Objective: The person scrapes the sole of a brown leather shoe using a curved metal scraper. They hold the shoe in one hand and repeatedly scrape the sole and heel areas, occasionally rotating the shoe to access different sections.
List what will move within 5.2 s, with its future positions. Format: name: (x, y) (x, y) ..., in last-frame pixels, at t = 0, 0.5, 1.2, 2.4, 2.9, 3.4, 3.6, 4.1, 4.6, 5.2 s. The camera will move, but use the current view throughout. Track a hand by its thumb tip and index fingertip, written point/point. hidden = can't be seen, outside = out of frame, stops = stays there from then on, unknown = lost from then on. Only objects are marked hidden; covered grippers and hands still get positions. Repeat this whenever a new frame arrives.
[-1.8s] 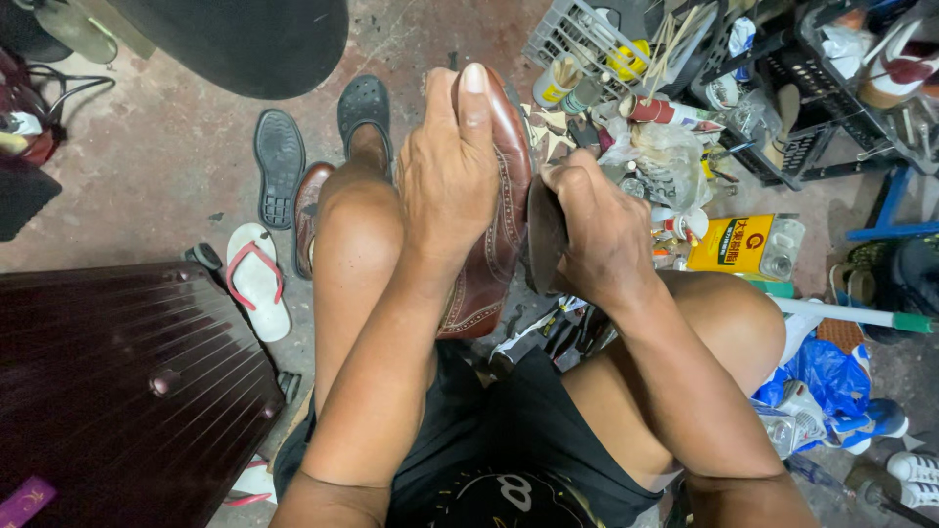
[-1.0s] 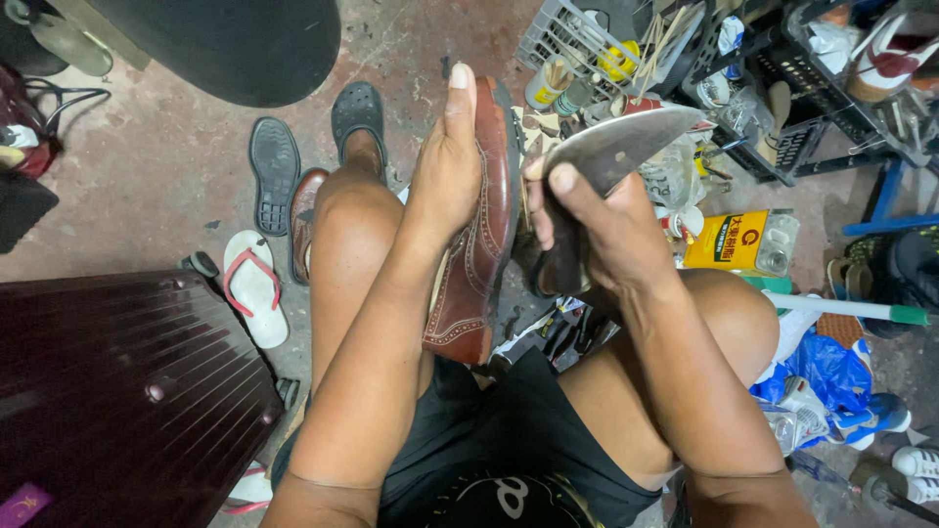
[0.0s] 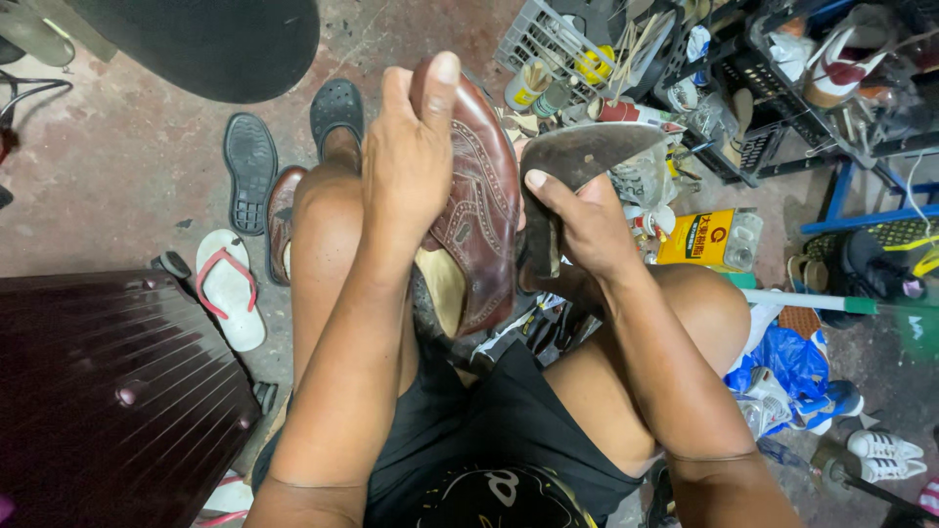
brown leather brogue shoe: (469, 198) (582, 259) (586, 255) (575, 258) (578, 260) (576, 258) (572, 257) (582, 258) stops
curved metal scraper blade: (572, 158) (637, 306) (645, 299) (678, 256) (676, 250) (657, 276) (646, 293) (676, 245) (654, 269) (646, 284)
left hand: (445, 63)/(427, 97) (593, 135)/(585, 151) (597, 143)/(583, 130) (643, 145)/(647, 170) (651, 156)/(645, 171) (649, 155)/(649, 170) (641, 150)/(639, 172) (647, 158)/(647, 177) (649, 156)/(660, 155) (647, 153)/(644, 179)
right hand: (531, 176)/(516, 160) (630, 300)/(647, 254) (640, 278)/(661, 243) (699, 241)/(690, 238) (681, 242)/(706, 203) (658, 267)/(674, 230) (644, 285)/(657, 248) (686, 242)/(714, 210) (660, 261)/(680, 226) (646, 277)/(660, 242)

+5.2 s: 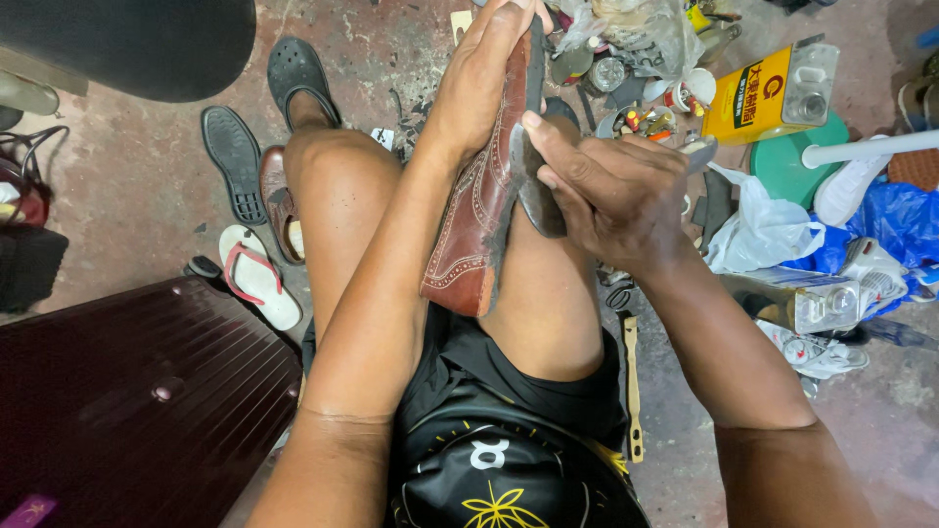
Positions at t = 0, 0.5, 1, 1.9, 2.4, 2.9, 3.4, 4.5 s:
curved metal scraper blade: (534, 182) (549, 145) (535, 163) (537, 152) (530, 200) (532, 167) (539, 153) (527, 181)
left hand: (512, 2)/(539, 37) (515, 7)/(546, 23) (510, 3)/(546, 28) (543, 47)/(557, 13) (524, 12)/(548, 54) (520, 16)/(549, 59) (536, 58)/(539, 48) (512, 34)/(531, 74)
right hand: (539, 172)/(528, 124) (567, 132)/(567, 81) (543, 150)/(539, 103) (550, 142)/(549, 91) (541, 195)/(519, 156) (539, 159)/(530, 113) (548, 142)/(551, 92) (552, 176)/(531, 134)

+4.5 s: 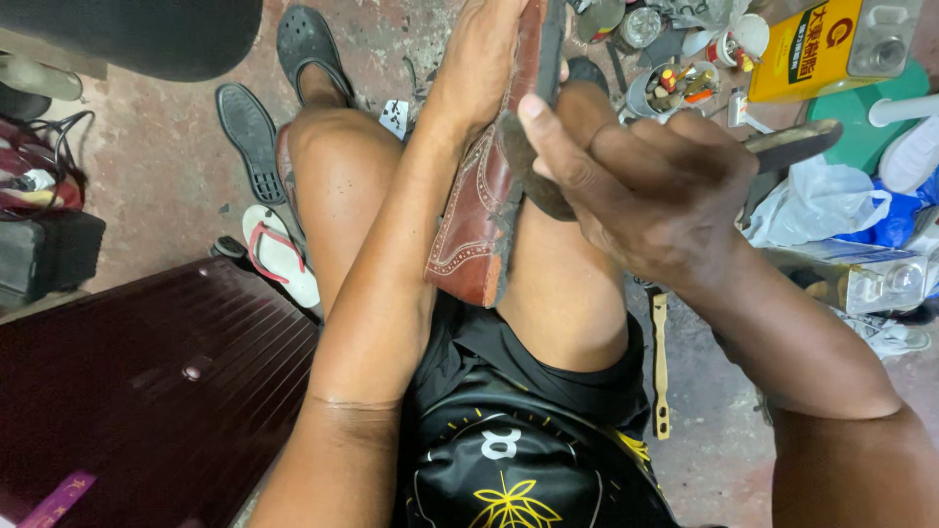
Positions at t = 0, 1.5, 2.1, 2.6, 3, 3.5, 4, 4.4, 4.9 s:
brown leather brogue shoe: (496, 150) (504, 154) (508, 149) (505, 144) (505, 144) (487, 136) (337, 148) (254, 129) (148, 62)
curved metal scraper blade: (531, 167) (530, 201) (557, 160) (498, 205) (491, 294) (543, 213) (714, 136) (550, 142) outside
left hand: outside/(543, 35) outside/(571, 32) (569, 4)/(584, 33) (562, 6)/(573, 42) outside/(562, 23) outside outside outside outside
right hand: (560, 159)/(532, 114) (532, 185)/(504, 148) (544, 175)/(531, 132) (506, 206)/(479, 157) (489, 272)/(458, 247) (557, 178)/(555, 134) (722, 154)/(683, 172) (540, 255)/(506, 195) (367, 140)/(374, 61)

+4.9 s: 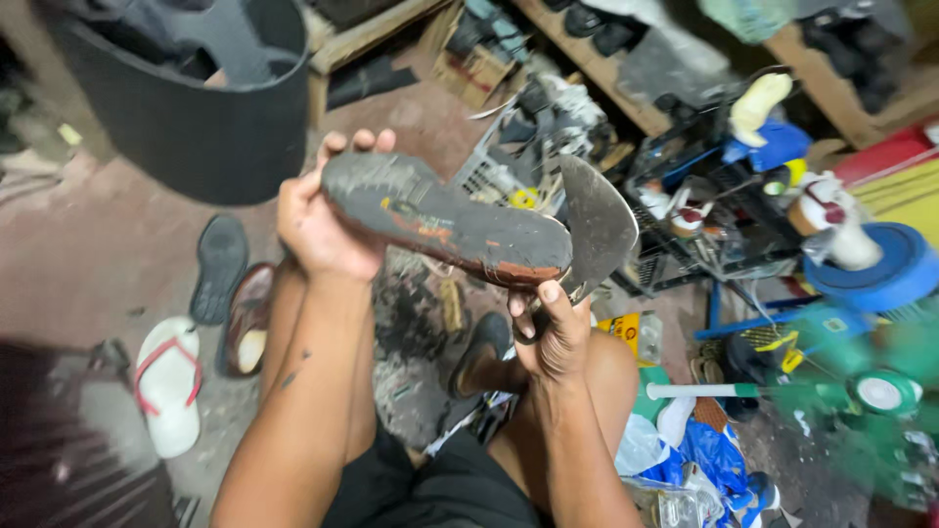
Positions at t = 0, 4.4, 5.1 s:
brown leather brogue shoe: (443, 220) hidden (502, 281)
curved metal scraper blade: (596, 235) hidden (532, 293)

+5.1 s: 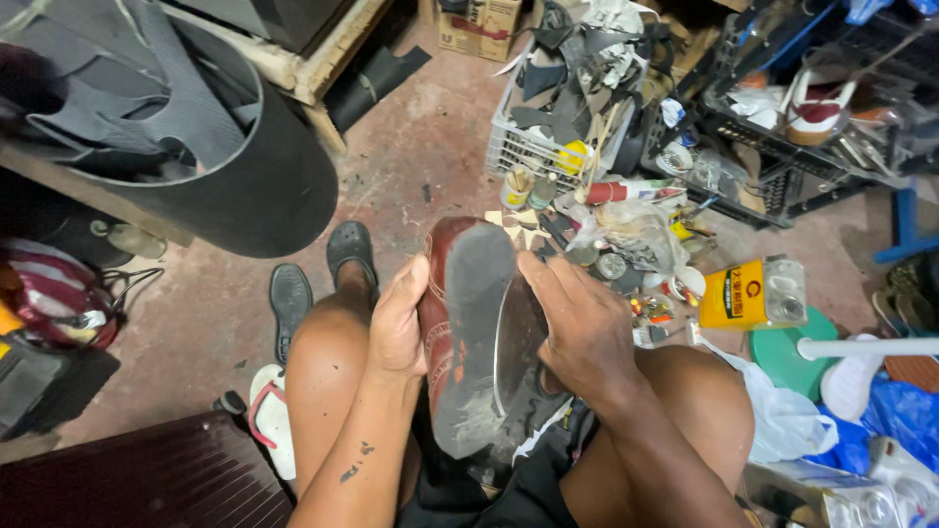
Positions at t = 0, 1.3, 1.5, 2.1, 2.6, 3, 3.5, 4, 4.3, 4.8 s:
brown leather brogue shoe: (472, 334) (453, 324) (435, 343) (421, 349) (445, 337) (465, 319) (482, 318) (493, 320) (528, 344) (495, 375)
curved metal scraper blade: (518, 340) (580, 269) (579, 260) (562, 262) (566, 250) (543, 251) (535, 237) (524, 233) (550, 248) (520, 287)
left hand: (418, 262)/(464, 245) (364, 242)/(400, 237) (363, 242)/(395, 252) (354, 256)/(397, 289) (379, 241)/(425, 256) (397, 242)/(445, 254) (410, 245)/(460, 254) (411, 238)/(460, 238) (446, 251)/(493, 245) (428, 279)/(467, 279)
right hand: (551, 311)/(525, 257) (536, 274)/(532, 280) (546, 271)/(546, 271) (563, 259)/(542, 260) (548, 265)/(559, 238) (533, 263)/(543, 223) (529, 248)/(541, 207) (522, 236)/(552, 177) (547, 252)/(583, 185) (521, 290)/(550, 236)

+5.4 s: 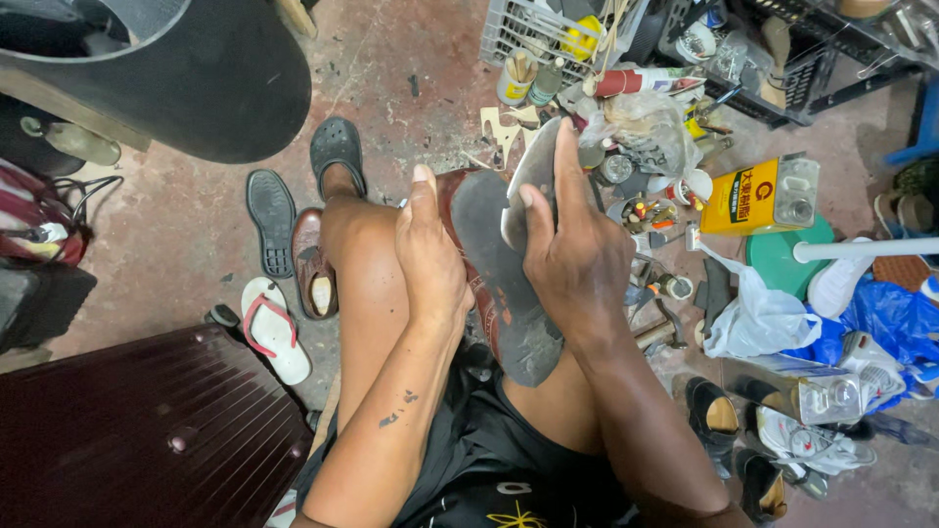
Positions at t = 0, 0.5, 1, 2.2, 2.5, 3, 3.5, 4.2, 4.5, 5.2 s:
brown leather brogue shoe: (500, 273) (505, 272) (537, 308) (550, 302) (550, 298) (543, 309) (549, 299) (527, 311) (531, 305) (547, 295)
curved metal scraper blade: (531, 182) (605, 221) (629, 248) (593, 278) (590, 258) (583, 285) (583, 241) (573, 259) (578, 281) (584, 231)
left hand: (417, 174)/(462, 180) (436, 169)/(474, 165) (491, 186)/(540, 175) (543, 186)/(569, 193) (540, 184)/(565, 189) (533, 196)/(560, 198) (535, 187)/(559, 188) (521, 196)/(548, 222) (525, 193)/(554, 206) (538, 182)/(565, 180)
right hand: (531, 192)/(574, 121) (603, 200)/(593, 177) (640, 253)/(646, 220) (629, 258)/(624, 218) (624, 255)/(626, 226) (622, 266)/(615, 231) (610, 254)/(623, 206) (602, 256)/(609, 226) (610, 264)/(610, 232) (610, 241)/(624, 200)

